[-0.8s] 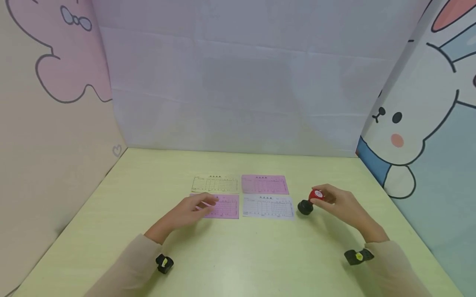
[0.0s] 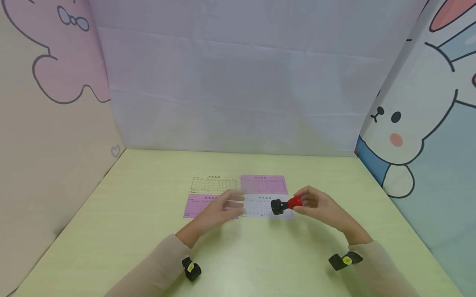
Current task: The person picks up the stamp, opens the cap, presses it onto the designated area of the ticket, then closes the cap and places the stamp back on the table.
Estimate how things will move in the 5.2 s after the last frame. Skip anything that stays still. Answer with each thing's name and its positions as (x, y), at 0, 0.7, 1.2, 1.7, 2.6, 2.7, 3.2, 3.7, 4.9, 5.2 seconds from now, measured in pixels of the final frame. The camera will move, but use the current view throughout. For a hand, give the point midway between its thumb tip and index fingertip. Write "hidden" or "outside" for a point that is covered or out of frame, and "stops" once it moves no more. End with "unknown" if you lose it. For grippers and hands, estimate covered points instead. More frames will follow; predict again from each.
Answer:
red-handled black stamp: (287, 205) (271, 206) (269, 206) (267, 204) (266, 205) (266, 206) (274, 204) (282, 199) (309, 195) (320, 194)
round black stamp cap: (274, 207) (256, 206) (254, 205) (252, 205) (251, 205) (250, 205) (245, 202) (245, 198) (275, 203) (289, 207)
left hand: (243, 202) (258, 204) (257, 204) (254, 206) (253, 206) (252, 205) (247, 202) (247, 198) (276, 204) (290, 208)
right hand: (293, 203) (277, 207) (275, 208) (272, 204) (270, 204) (271, 204) (278, 202) (286, 198) (313, 192) (324, 191)

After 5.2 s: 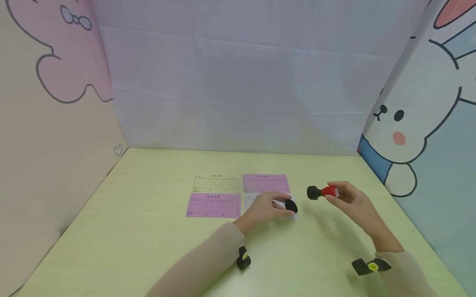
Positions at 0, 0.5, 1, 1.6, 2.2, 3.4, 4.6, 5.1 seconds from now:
red-handled black stamp: (322, 192) (329, 190) (332, 192) (330, 192) (322, 191) (310, 191) (259, 180) (244, 176)
round black stamp cap: (291, 205) (307, 213) (309, 216) stops
left hand: (292, 206) (308, 214) (309, 217) (307, 213) (280, 192) (195, 178) (197, 181) unknown
right hand: (326, 190) (333, 187) (336, 189) (333, 189) (324, 186) (312, 185) (255, 175) (241, 169)

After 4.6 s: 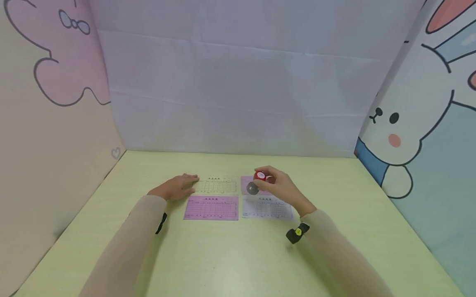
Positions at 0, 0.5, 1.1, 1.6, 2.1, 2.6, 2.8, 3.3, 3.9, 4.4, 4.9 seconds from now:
red-handled black stamp: (257, 182) (242, 178) (233, 183) (230, 184) stops
right hand: (253, 177) (239, 172) (229, 176) (225, 177) stops

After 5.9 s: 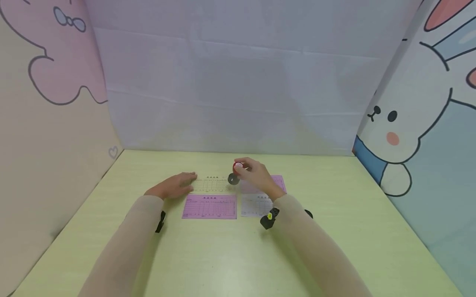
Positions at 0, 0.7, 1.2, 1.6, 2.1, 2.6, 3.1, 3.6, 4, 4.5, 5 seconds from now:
red-handled black stamp: (236, 173) (249, 171) (259, 171) (265, 171) (275, 174) (280, 180) stops
left hand: (194, 181) (210, 173) (234, 176) (242, 179) (244, 183) stops
right hand: (233, 164) (246, 163) (256, 163) (264, 163) (273, 166) (276, 172) stops

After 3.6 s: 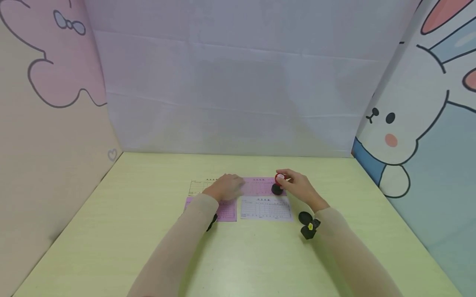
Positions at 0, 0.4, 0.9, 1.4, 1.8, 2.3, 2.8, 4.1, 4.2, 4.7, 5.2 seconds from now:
red-handled black stamp: (279, 184) (279, 184) (278, 184) (278, 184) (278, 184) (279, 184) (279, 184) (282, 179) (282, 178) (284, 176) (280, 176)
right hand: (275, 176) (275, 176) (276, 177) (275, 176) (275, 176) (276, 177) (275, 177) (281, 169) stops

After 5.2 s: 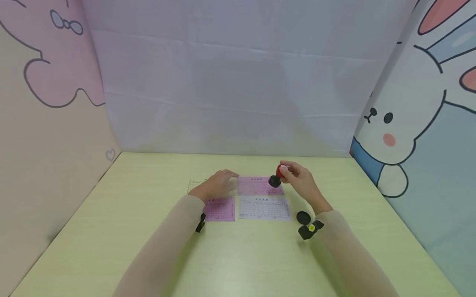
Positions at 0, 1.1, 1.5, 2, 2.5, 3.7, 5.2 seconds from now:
red-handled black stamp: (278, 176) (250, 184) (243, 188) (235, 195) (227, 204) (224, 207) (225, 208)
left hand: (236, 180) (194, 195) (184, 205) (185, 208) stops
right hand: (279, 166) (248, 175) (241, 178) (232, 185) (223, 195) (218, 201) (217, 202)

